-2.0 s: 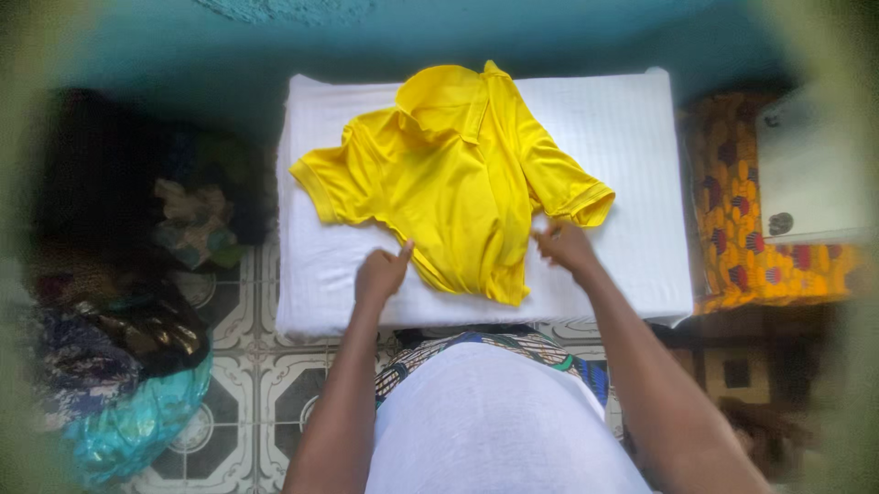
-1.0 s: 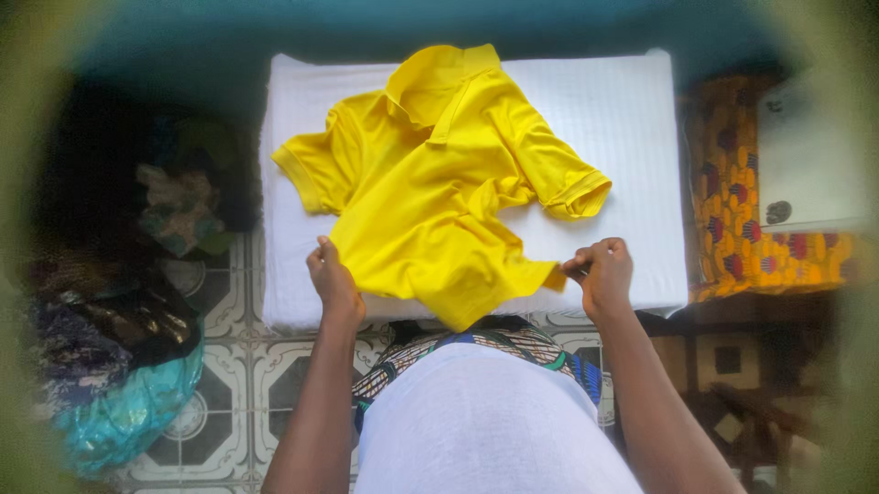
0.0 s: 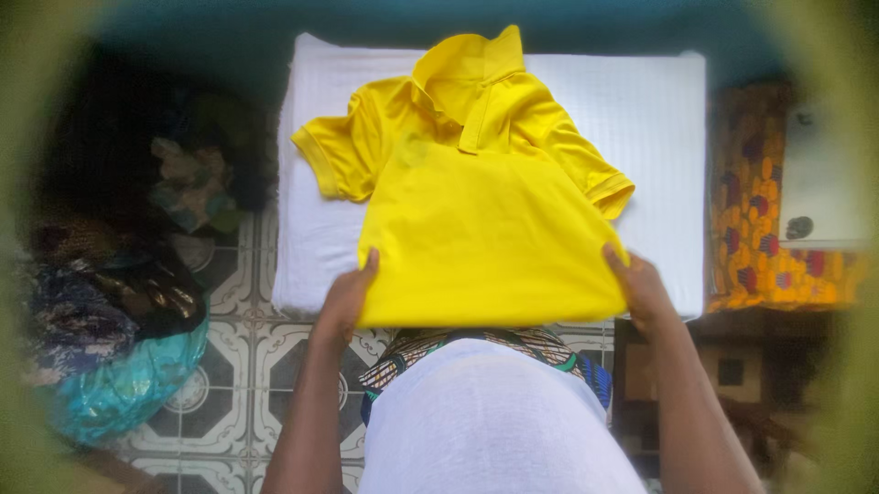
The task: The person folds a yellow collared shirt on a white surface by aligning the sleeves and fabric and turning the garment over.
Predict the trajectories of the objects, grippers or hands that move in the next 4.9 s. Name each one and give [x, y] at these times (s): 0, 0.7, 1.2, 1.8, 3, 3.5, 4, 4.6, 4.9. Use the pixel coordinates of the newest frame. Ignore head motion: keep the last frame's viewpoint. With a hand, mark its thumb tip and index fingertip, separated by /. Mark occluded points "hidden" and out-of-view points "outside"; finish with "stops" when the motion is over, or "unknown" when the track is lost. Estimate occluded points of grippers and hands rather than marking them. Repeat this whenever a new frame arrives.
yellow collared shirt: [474, 199] [470, 197] [520, 44] [478, 204] [481, 235] [481, 241] [485, 234] [480, 226] [478, 230]
left hand: [372, 259]/[371, 274] [358, 192]/[379, 194] [248, 24]/[278, 23] [357, 266]/[357, 275] [361, 301]/[354, 304] [359, 290]/[339, 286] [479, 219]/[476, 173] [480, 271]/[486, 246] [482, 273]/[484, 260]
right hand: [612, 250]/[602, 256] [588, 188]/[577, 188] [796, 22]/[790, 22] [585, 260]/[592, 264] [586, 292]/[607, 289] [593, 259]/[594, 257] [480, 297]/[478, 260] [539, 228]/[495, 235] [510, 228]/[483, 234]

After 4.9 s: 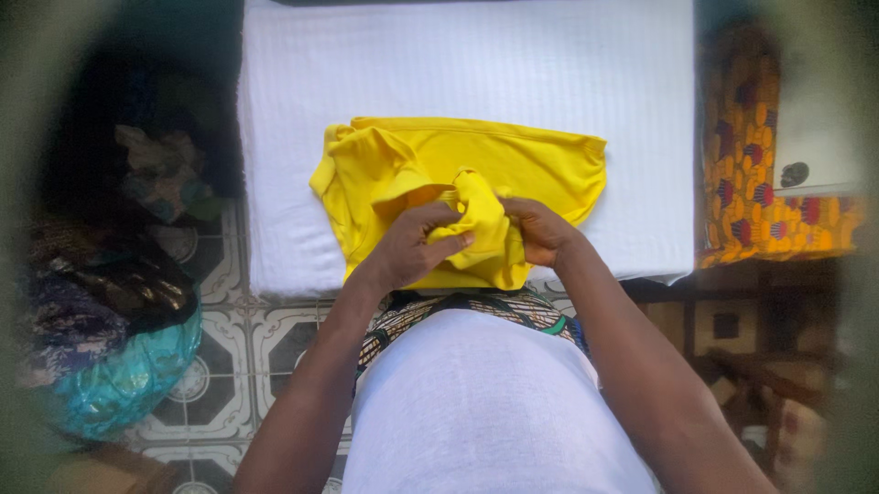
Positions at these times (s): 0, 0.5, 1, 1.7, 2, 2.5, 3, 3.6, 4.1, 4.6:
yellow collared shirt: [464, 195] [454, 198] [453, 197] [464, 189] [464, 203] [457, 194] [465, 201] [459, 197] [446, 166] [430, 187]
left hand: [469, 241]/[471, 226] [420, 210]/[403, 201] [405, 236]/[396, 228] [462, 193]/[462, 209] [462, 173]/[446, 159] [462, 240]/[441, 199] [412, 201]/[417, 188] [399, 196]/[388, 169] [346, 116]/[367, 125] [303, 271]/[300, 265]
right hand: [498, 191]/[470, 199] [543, 179]/[551, 163] [483, 218]/[492, 205] [525, 242]/[516, 230] [519, 235]/[521, 191] [558, 184]/[553, 164] [615, 201]/[617, 183] [569, 247]/[568, 231] [561, 130]/[591, 78] [572, 212]/[567, 203]

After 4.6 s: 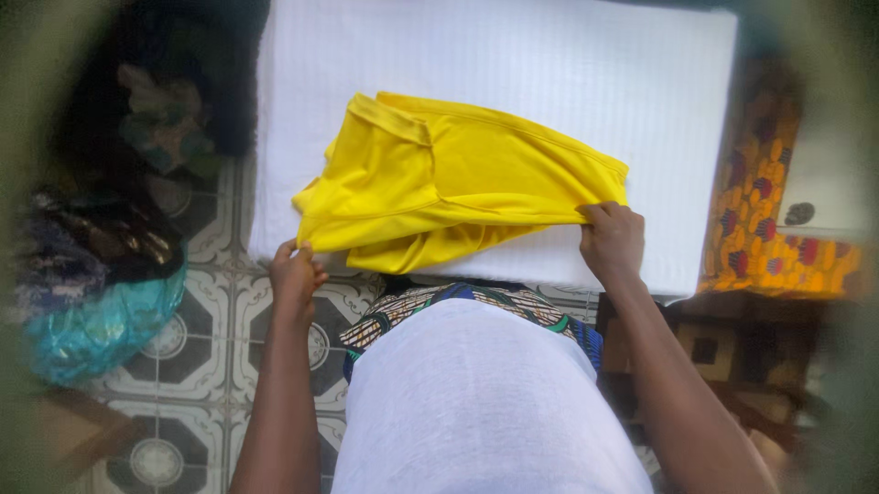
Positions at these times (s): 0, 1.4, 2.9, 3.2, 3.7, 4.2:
yellow collared shirt: [446, 178] hidden [535, 120] [537, 123] [524, 121] [542, 131]

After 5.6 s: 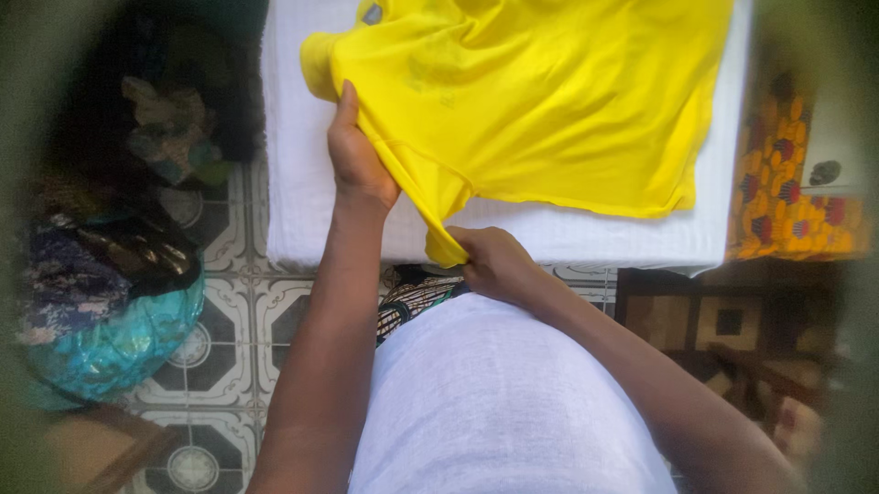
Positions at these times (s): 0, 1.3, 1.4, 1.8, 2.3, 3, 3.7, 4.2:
yellow collared shirt: [529, 103] [485, 110] [480, 111] [488, 107] [508, 110] [501, 121] [499, 100] [492, 100]
left hand: [345, 85]/[383, 59] [274, 146]/[265, 149] [272, 150]/[255, 154] [375, 184]/[372, 203] [392, 160]/[396, 161] [349, 172]/[345, 172] [418, 164]/[419, 146] [459, 198]/[463, 162]
right hand: [471, 258]/[445, 237] [632, 223]/[631, 224] [624, 232]/[625, 234] [623, 239]/[636, 230] [628, 246]/[627, 239] [629, 258]/[626, 248] [621, 197]/[638, 181] [530, 224]/[560, 178]

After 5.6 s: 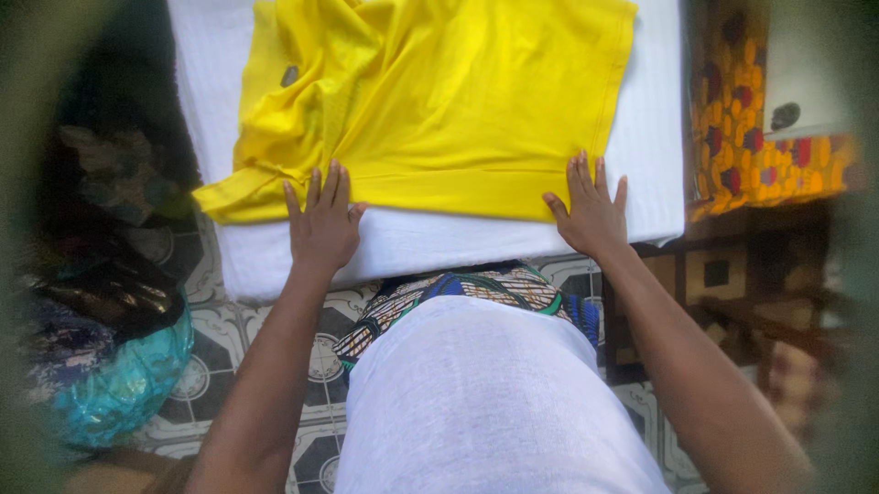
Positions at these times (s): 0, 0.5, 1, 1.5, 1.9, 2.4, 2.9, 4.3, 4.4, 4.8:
yellow collared shirt: [433, 107] [462, 123] [478, 125] [465, 126] [457, 115] [457, 152] [456, 145] [446, 142] stops
left hand: [362, 206]/[342, 170] [350, 245]/[350, 237] [365, 238]/[353, 225] [405, 227]/[404, 220] [344, 183]/[345, 181] [332, 199]/[328, 191] [284, 174]/[312, 177] [428, 209]/[424, 210] [417, 200]/[420, 207] [380, 184]/[404, 175]
right hand: [547, 200]/[575, 160] [646, 224]/[643, 233] [651, 218]/[671, 214] [641, 210]/[656, 204] [649, 187]/[653, 177] [701, 167]/[701, 165] [640, 162]/[627, 160] [587, 167]/[572, 174] [581, 167]/[566, 174] [564, 167]/[540, 170]

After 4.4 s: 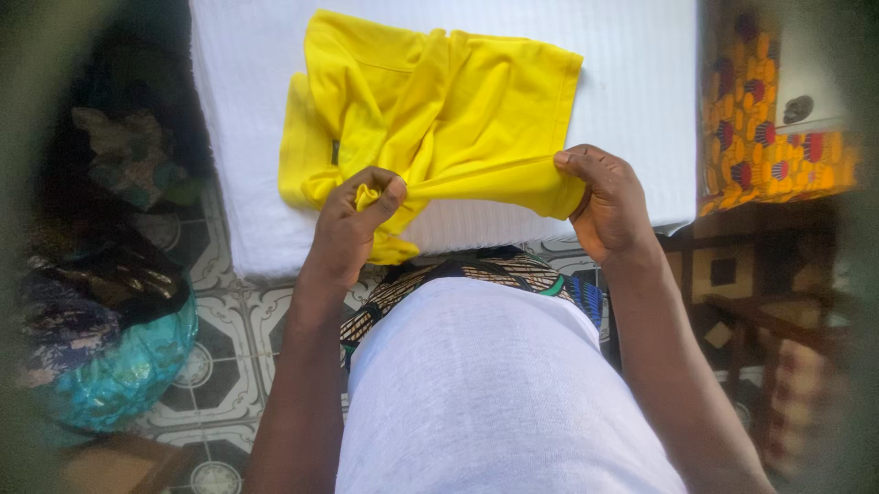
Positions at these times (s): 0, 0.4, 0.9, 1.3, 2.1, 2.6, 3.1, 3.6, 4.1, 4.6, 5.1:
yellow collared shirt: [433, 126] [434, 127] [422, 129] [428, 126] [429, 121] [441, 121] [443, 120] [436, 141] [467, 136] [469, 154] [461, 150]
left hand: [401, 186]/[406, 193] [364, 169]/[389, 161] [344, 170]/[358, 161] [380, 212]/[375, 212] [375, 192]/[368, 191] [331, 195]/[333, 196] [358, 181]/[352, 169] [434, 225]/[422, 196] [409, 129]/[420, 140] [388, 168]/[408, 162] [355, 147]/[373, 147]
right hand: [569, 153]/[554, 161] [551, 152]/[528, 157] [522, 183]/[503, 158] [550, 169]/[557, 170] [624, 146]/[645, 144] [710, 124]/[744, 124] [739, 134]/[772, 95] [452, 215]/[449, 198] [529, 145]/[492, 128] [546, 178]/[512, 161] [550, 160]/[530, 141]

